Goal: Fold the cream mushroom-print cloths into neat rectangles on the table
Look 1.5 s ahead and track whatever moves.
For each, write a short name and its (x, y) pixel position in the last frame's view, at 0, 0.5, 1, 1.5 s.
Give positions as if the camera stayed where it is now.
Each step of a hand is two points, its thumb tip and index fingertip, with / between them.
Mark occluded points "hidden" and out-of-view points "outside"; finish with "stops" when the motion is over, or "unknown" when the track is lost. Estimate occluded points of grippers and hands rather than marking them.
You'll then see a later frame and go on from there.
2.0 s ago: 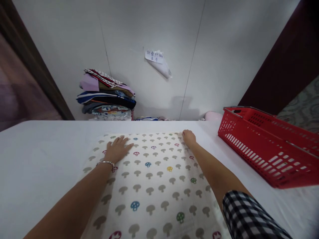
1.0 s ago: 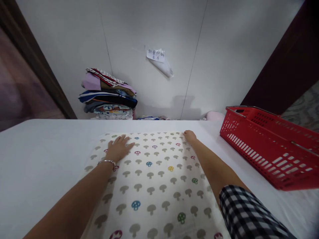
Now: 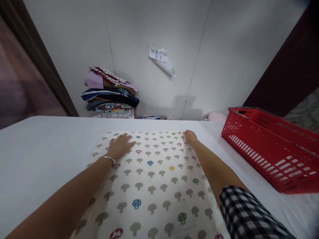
left hand: (133, 142)/(130, 136) (123, 138)/(120, 133) (123, 139)/(120, 134) (122, 140)/(117, 134)
right hand: (185, 132)/(185, 134) (185, 133)/(186, 134) (185, 133)/(185, 134) (176, 137)/(178, 132)

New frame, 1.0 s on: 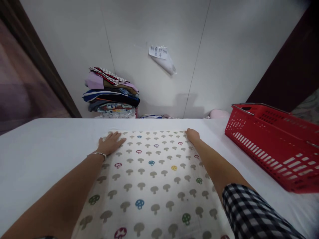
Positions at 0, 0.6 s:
right hand: (186, 131)/(187, 132) (178, 135)/(180, 130)

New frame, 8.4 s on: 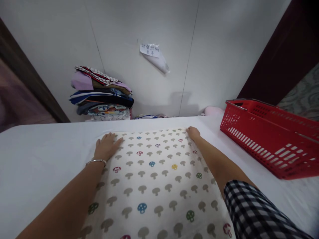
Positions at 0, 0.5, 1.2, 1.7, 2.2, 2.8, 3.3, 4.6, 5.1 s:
cream mushroom-print cloth: (156, 175) (156, 175) (157, 175) (157, 175) (152, 180) (148, 207) (149, 214) (150, 214) (147, 210)
left hand: (121, 139)/(116, 135) (121, 139)/(118, 136) (122, 140)/(119, 135) (122, 139)/(119, 135) (118, 184)/(120, 167) outside outside outside outside
right hand: (187, 130)/(187, 130) (186, 129)/(186, 129) (177, 136)/(178, 130) (179, 139)/(180, 135) (197, 188)/(194, 170) (237, 222)/(227, 200) (247, 218)/(233, 200) (247, 210)/(237, 197) (234, 204)/(238, 208)

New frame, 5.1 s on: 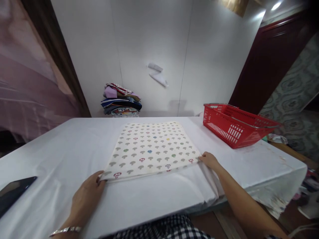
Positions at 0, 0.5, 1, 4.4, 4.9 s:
right hand: (200, 157)/(202, 159) (202, 163)/(202, 160) (199, 159)/(200, 155) (187, 133)/(186, 135) (185, 133)/(185, 134)

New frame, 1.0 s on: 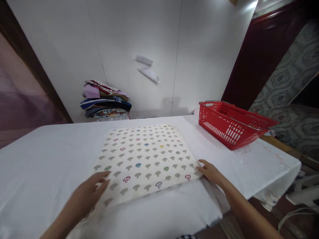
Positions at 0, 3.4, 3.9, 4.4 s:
right hand: (198, 167)/(198, 161) (183, 136)/(182, 138) stops

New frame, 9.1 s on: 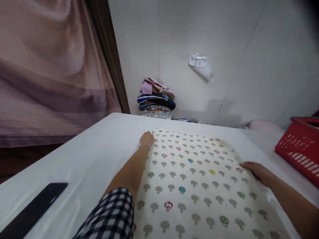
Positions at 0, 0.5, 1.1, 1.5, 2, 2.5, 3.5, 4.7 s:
left hand: (153, 135)/(150, 135) (156, 129)/(154, 130) (157, 127)/(154, 127) (157, 128)/(152, 127) (156, 129)/(151, 128) (159, 128)/(153, 129) (168, 132)/(165, 127) (163, 137)/(161, 132)

